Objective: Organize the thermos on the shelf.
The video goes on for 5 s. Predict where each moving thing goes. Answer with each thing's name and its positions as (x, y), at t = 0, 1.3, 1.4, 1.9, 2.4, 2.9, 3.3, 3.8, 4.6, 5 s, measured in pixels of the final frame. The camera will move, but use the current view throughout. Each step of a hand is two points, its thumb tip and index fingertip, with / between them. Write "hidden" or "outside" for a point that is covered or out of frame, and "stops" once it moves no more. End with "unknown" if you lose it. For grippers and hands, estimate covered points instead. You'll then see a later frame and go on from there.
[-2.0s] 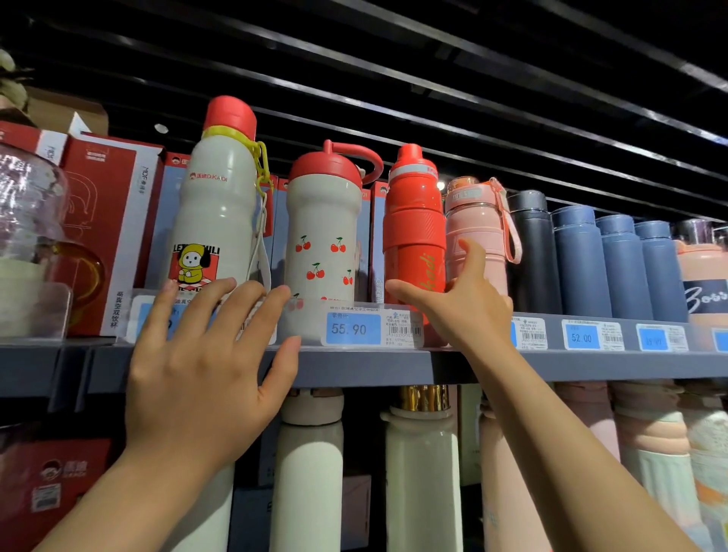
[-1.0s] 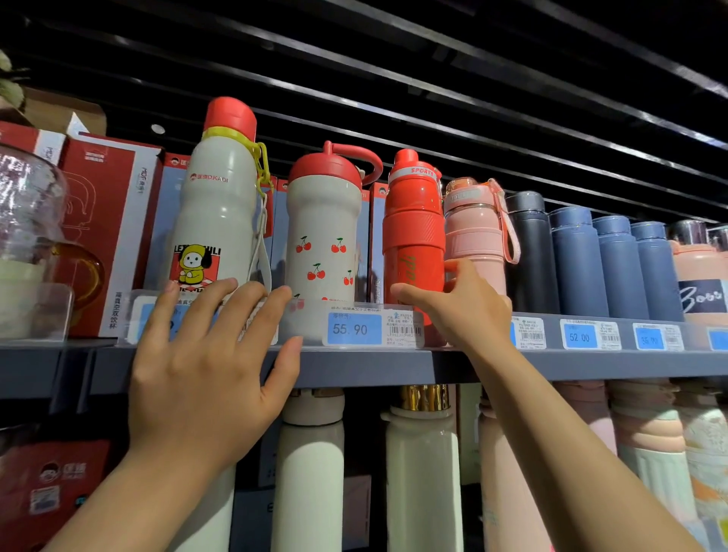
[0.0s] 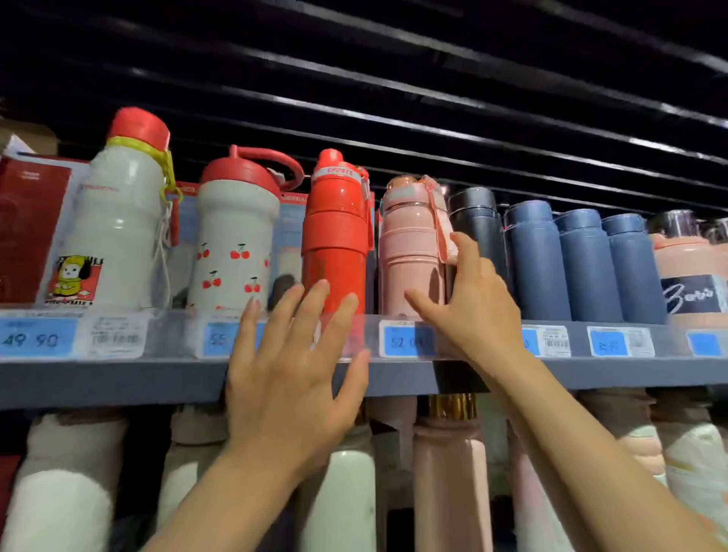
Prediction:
left hand: (352, 346)/(338, 298) (372, 347)/(361, 305) stops
right hand: (408, 287)/(452, 236) (402, 282)/(443, 223) (402, 290)/(443, 223) (406, 289)/(458, 221) (393, 288)/(455, 226) (387, 293)/(452, 226) (388, 296)/(455, 228) (392, 293)/(459, 226) (397, 290)/(454, 225) (449, 257)/(477, 223)

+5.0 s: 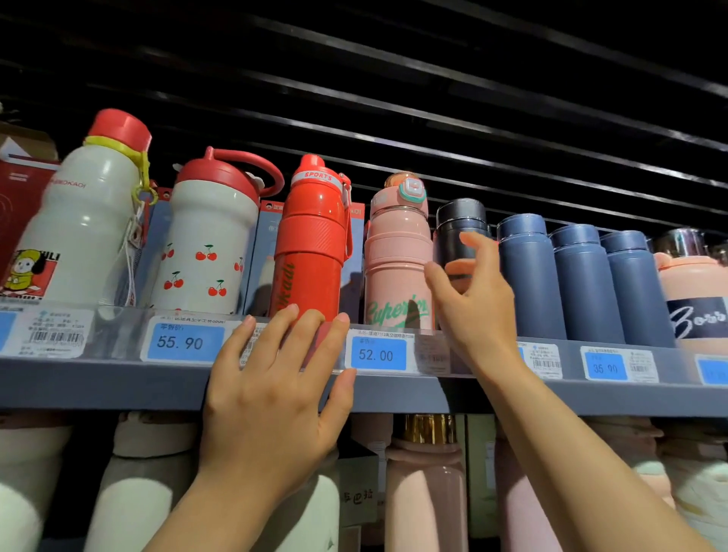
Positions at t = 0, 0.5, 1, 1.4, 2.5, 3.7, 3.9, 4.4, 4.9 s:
black thermos: (461, 259) (461, 259) (468, 274) (474, 270) stops
blue thermos: (531, 282) (531, 282) (531, 282) (531, 282) (531, 282) (531, 282) (534, 282) (544, 279) (547, 277)
left hand: (335, 357)/(328, 315) (431, 362)/(409, 327) (427, 362)/(406, 323) (428, 363)/(405, 326) (429, 359)/(403, 328) (550, 358)/(499, 328) (543, 361)/(501, 328) (537, 365)/(501, 330) (536, 365)/(502, 332)
right hand: (429, 265)/(459, 231) (469, 293)/(496, 245) (446, 299)/(492, 237) (447, 294)/(503, 234) (440, 311)/(504, 240) (524, 312)/(567, 244) (531, 312)/(567, 248) (533, 305)/(581, 251) (524, 306)/(592, 256)

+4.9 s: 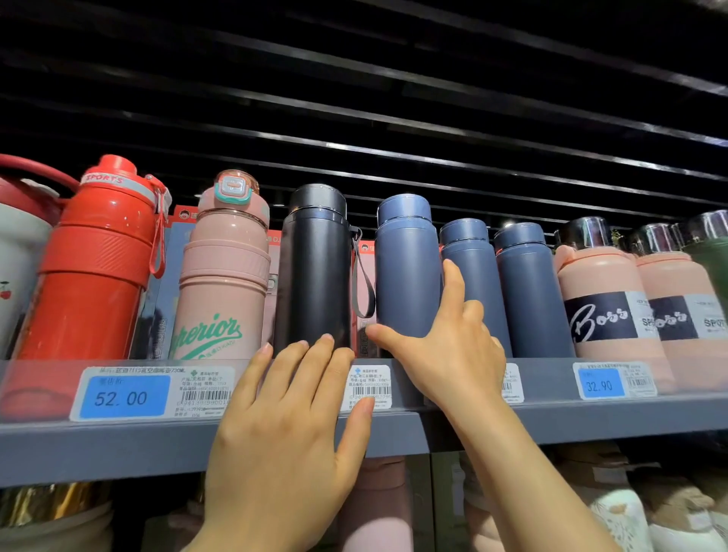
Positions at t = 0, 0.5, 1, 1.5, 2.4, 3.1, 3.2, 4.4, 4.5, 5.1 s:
left hand: (354, 394)/(335, 352) (352, 394)/(334, 354) (353, 395)/(333, 352) (351, 387)/(331, 347) (350, 391)/(329, 348) (350, 388)/(329, 348) (347, 388)/(329, 348) (523, 397)/(494, 354) (526, 392)/(493, 350) (534, 392)/(500, 348)
right hand: (369, 319)/(454, 254) (387, 325)/(447, 255) (411, 303)/(465, 254) (457, 325)/(503, 271) (458, 321)/(497, 253) (461, 331)/(494, 256) (461, 330)/(494, 258) (527, 320)/(547, 257) (531, 325)/(549, 261) (526, 320)/(566, 254)

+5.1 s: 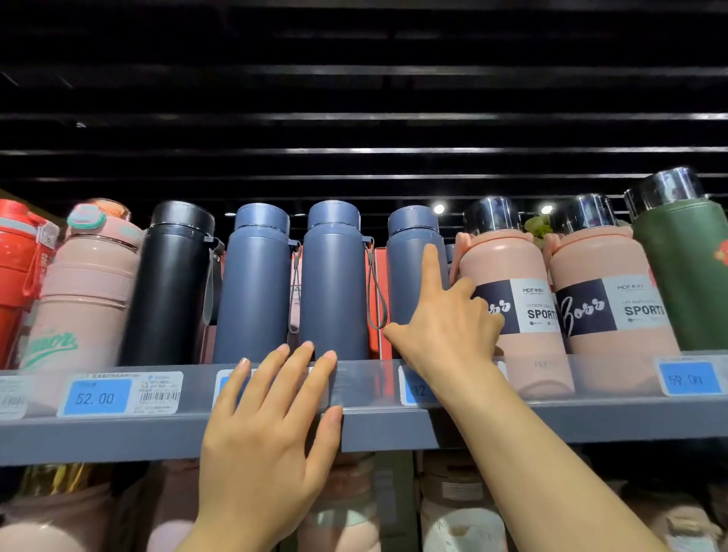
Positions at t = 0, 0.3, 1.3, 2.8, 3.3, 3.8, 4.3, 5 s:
left hand: (329, 398)/(323, 351) (325, 401)/(322, 352) (324, 406)/(321, 354) (327, 406)/(319, 354) outside unknown
right hand: (391, 319)/(435, 243) (393, 324)/(441, 250) (391, 323)/(447, 248) (400, 431)/(406, 377) outside/(200, 538) outside outside outside

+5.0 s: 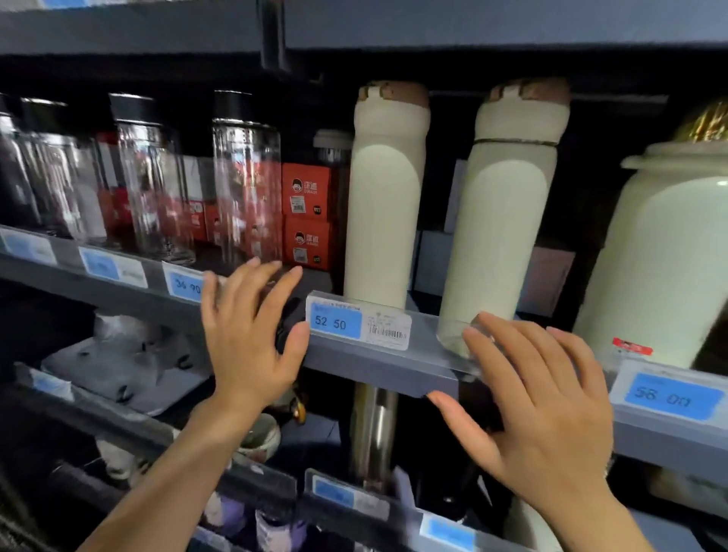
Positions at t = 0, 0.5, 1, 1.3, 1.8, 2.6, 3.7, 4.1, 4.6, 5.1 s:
left hand: (301, 303)/(291, 264) (301, 307)/(301, 267) (301, 307)/(301, 270) (301, 310)/(300, 271) stops
right hand: (437, 379)/(474, 329) (359, 268)/(419, 208) (342, 253)/(394, 179) (335, 252)/(406, 171) (327, 251)/(396, 173) (335, 256)/(387, 176) (332, 262)/(391, 178) (342, 261)/(394, 178) (326, 260)/(397, 184) (336, 263)/(392, 191)

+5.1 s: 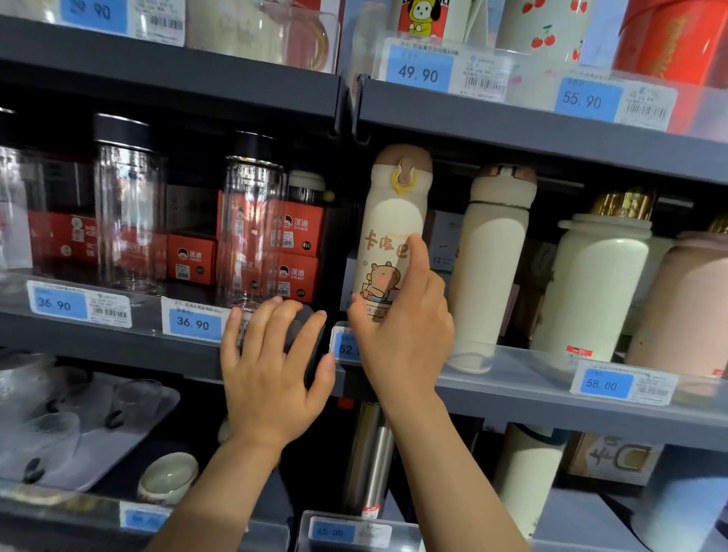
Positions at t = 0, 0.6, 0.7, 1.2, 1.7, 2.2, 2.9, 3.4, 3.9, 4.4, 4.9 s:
cream capybara thermos: (488, 269) (488, 269) (489, 268) (487, 267) (486, 265) (487, 260) (492, 256) (491, 255) (488, 254) (478, 256) (477, 257)
right hand: (354, 296)/(417, 235) (454, 293)/(520, 234) (457, 294)/(521, 233) (443, 298)/(521, 246) (443, 297)/(517, 252) (441, 302)/(513, 259) (452, 305)/(516, 260) (454, 303)/(521, 262) (452, 306)/(517, 263) (431, 306)/(518, 263) (441, 302)/(510, 261)

